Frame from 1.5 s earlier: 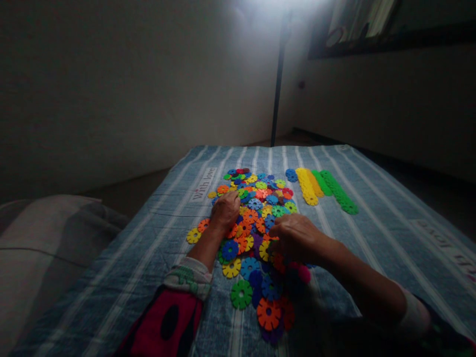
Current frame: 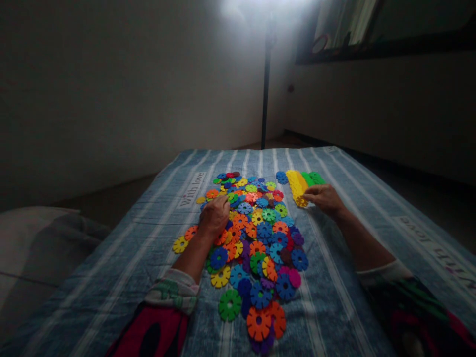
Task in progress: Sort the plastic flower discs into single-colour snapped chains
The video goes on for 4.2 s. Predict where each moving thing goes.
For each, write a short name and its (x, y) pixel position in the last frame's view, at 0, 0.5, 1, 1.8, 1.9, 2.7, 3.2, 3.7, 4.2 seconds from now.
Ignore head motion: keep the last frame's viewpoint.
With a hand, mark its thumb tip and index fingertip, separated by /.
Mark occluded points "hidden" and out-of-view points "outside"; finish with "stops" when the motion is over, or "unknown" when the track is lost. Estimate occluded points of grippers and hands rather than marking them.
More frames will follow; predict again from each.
large yellow flower disc: (268, 266) (268, 266) (268, 266) (267, 271) (267, 271) (305, 202) stops
right hand: (303, 196)/(303, 201) (308, 194)/(304, 195) (274, 230)/(274, 234) (269, 268)/(268, 265) (268, 264)/(266, 263) (307, 199)/(310, 204) (307, 199)/(309, 203) (307, 211)/(313, 213) (306, 210)/(314, 214)

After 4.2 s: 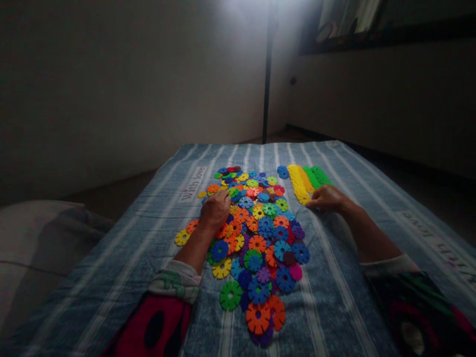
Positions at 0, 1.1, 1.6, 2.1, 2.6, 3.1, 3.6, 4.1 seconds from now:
large green flower disc: (254, 260) hidden hidden hidden (255, 263) (264, 233) (340, 200) (342, 203)
right hand: (307, 204)/(314, 208) (264, 276)/(258, 266) (258, 266)/(252, 261) (257, 264)/(257, 257) (255, 265)/(258, 261) (263, 230)/(266, 238) (348, 198)/(348, 203) (350, 202)/(351, 208)

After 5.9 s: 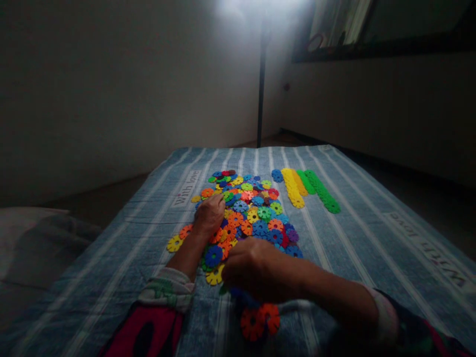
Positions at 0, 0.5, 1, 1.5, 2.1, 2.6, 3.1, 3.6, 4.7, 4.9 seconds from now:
large green flower disc: (227, 286) (335, 204) hidden hidden (334, 210) (334, 210) (334, 210) (334, 210) hidden hidden
large green flower disc: hidden (265, 214) (265, 214) (265, 214) (265, 214) (265, 214) (266, 219) (269, 214) (339, 211) (337, 212)
right hand: (236, 279)/(239, 287) (339, 199)/(333, 203) unknown

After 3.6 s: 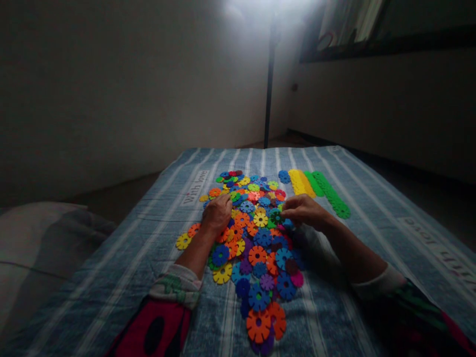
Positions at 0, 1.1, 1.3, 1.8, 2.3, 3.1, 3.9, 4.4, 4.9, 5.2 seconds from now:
large green flower disc: (277, 215) (348, 214) stops
small green flower disc: hidden (270, 223) (270, 223) (270, 223) (272, 223) (310, 194) (320, 193) stops
right hand: (280, 215)/(284, 219) (345, 207)/(345, 204) (342, 204)/(342, 202) (288, 215)/(286, 213) (272, 226)/(267, 221) (311, 194)/(310, 197) (321, 190)/(319, 189) (277, 232)/(276, 232) (272, 240)/(274, 242) (258, 243)/(257, 242)

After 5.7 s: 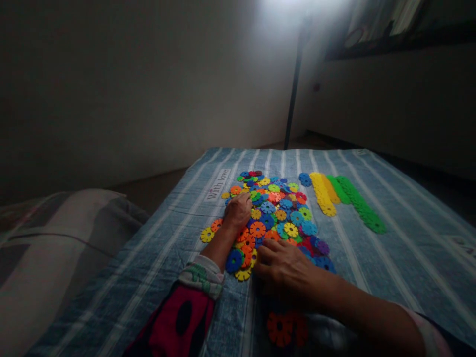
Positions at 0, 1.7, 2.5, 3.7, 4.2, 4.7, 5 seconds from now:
small yellow flower disc: hidden hidden hidden (352, 193) (357, 190) (338, 192) (336, 198)

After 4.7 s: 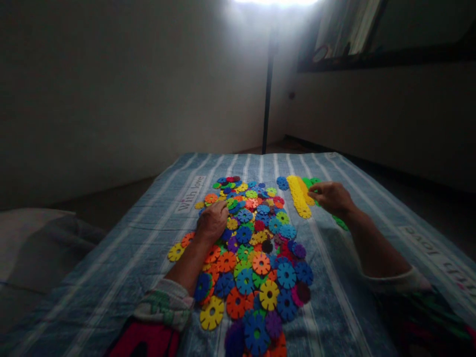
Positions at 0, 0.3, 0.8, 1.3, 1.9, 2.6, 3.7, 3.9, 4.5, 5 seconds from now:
small yellow flower disc: (262, 236) (262, 236) (263, 237) (289, 217) (316, 197) (312, 202) (311, 204) (311, 204) (311, 204) hidden
small yellow flower disc: (254, 240) (254, 240) (254, 240) (254, 240) (254, 240) (254, 240) (254, 240) (254, 240) (258, 239) (302, 197)
right hand: (309, 194)/(307, 195) (276, 219)/(274, 222) (264, 239)/(268, 238) (262, 238)/(263, 235) (312, 196)/(311, 198) (313, 198)/(312, 199) (279, 219)/(279, 223) (265, 237)/(264, 239) (257, 239)/(259, 241) (297, 199)/(294, 202)

